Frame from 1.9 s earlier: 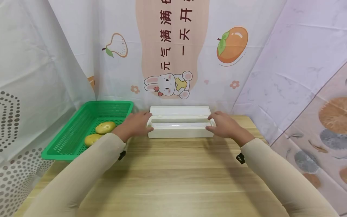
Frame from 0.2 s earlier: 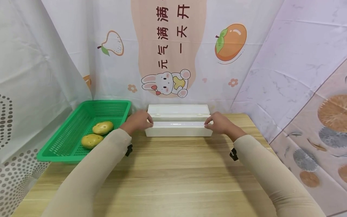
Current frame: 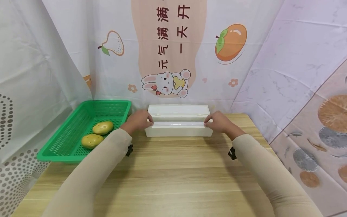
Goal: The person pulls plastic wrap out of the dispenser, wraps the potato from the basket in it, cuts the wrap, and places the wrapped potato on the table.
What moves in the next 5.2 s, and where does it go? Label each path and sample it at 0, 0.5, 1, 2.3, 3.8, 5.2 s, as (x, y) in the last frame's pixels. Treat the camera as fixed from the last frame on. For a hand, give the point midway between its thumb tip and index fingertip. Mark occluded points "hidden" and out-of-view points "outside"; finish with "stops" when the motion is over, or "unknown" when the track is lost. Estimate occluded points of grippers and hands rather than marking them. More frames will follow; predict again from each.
clear plastic wrap sheet: (179, 124) (178, 123) (178, 122) (178, 120) (179, 117) (180, 113)
left hand: (150, 125) (150, 119) (150, 119) (150, 118) (147, 111) (146, 101)
right hand: (204, 125) (202, 123) (204, 118) (204, 120) (210, 113) (215, 104)

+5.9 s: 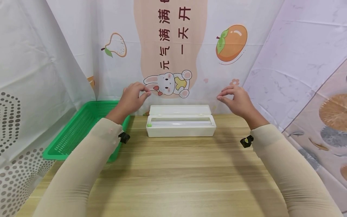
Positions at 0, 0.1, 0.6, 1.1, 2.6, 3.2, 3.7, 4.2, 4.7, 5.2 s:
clear plastic wrap sheet: (182, 110) (182, 110) (183, 107) (183, 103) (184, 98) (185, 98) (187, 106) (187, 122) (187, 144) (185, 157)
left hand: (148, 94) (147, 93) (147, 87) (145, 81) (141, 67) (139, 68) (136, 86) (133, 120) (133, 165) (141, 190)
right hand: (219, 98) (219, 97) (222, 92) (222, 85) (229, 71) (235, 73) (244, 92) (250, 121) (249, 159) (237, 182)

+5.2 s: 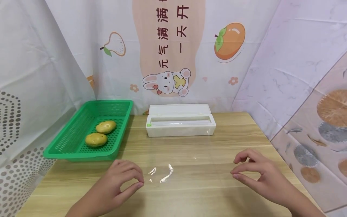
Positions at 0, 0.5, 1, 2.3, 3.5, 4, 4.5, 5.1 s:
clear plastic wrap sheet: (184, 154) (183, 155) (182, 158) stops
left hand: (140, 187) (145, 191) (148, 193) (152, 167) (151, 161) (148, 148) (123, 123) (114, 114)
right hand: (235, 178) (227, 185) (222, 188) (207, 159) (214, 173) stops

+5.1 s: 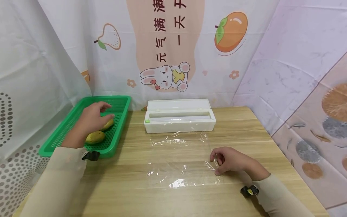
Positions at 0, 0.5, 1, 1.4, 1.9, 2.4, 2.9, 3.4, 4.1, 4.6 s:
yellow potato: (107, 124) (107, 124) (107, 124) (106, 123) (105, 123) (106, 123) (106, 119) (106, 110) (110, 100) (110, 97)
left hand: (110, 111) (104, 108) (104, 114) (102, 119) (103, 123) (104, 123) (104, 118) (104, 109) (110, 98) (106, 95)

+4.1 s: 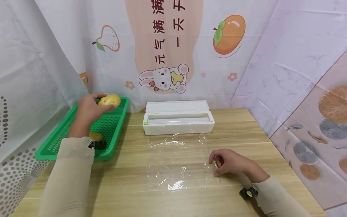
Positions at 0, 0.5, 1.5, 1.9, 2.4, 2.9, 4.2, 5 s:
yellow potato: (109, 101) (109, 99) (140, 114) (155, 123) (174, 143) (182, 156) (184, 162) (184, 162)
left hand: (108, 100) (105, 97) (137, 114) (154, 124) (174, 145) (181, 159) (184, 163) (163, 169)

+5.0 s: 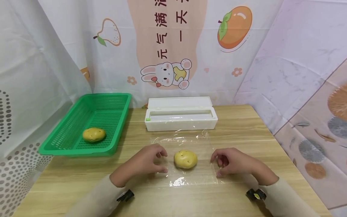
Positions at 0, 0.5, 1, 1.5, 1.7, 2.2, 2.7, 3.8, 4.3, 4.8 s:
left hand: (165, 166) (154, 191) (151, 191) (151, 188) (152, 184) (152, 176) (153, 168) (156, 160) (157, 160) (155, 158)
right hand: (215, 171) (217, 186) (219, 187) (218, 183) (217, 179) (217, 170) (216, 163) (209, 160) stops

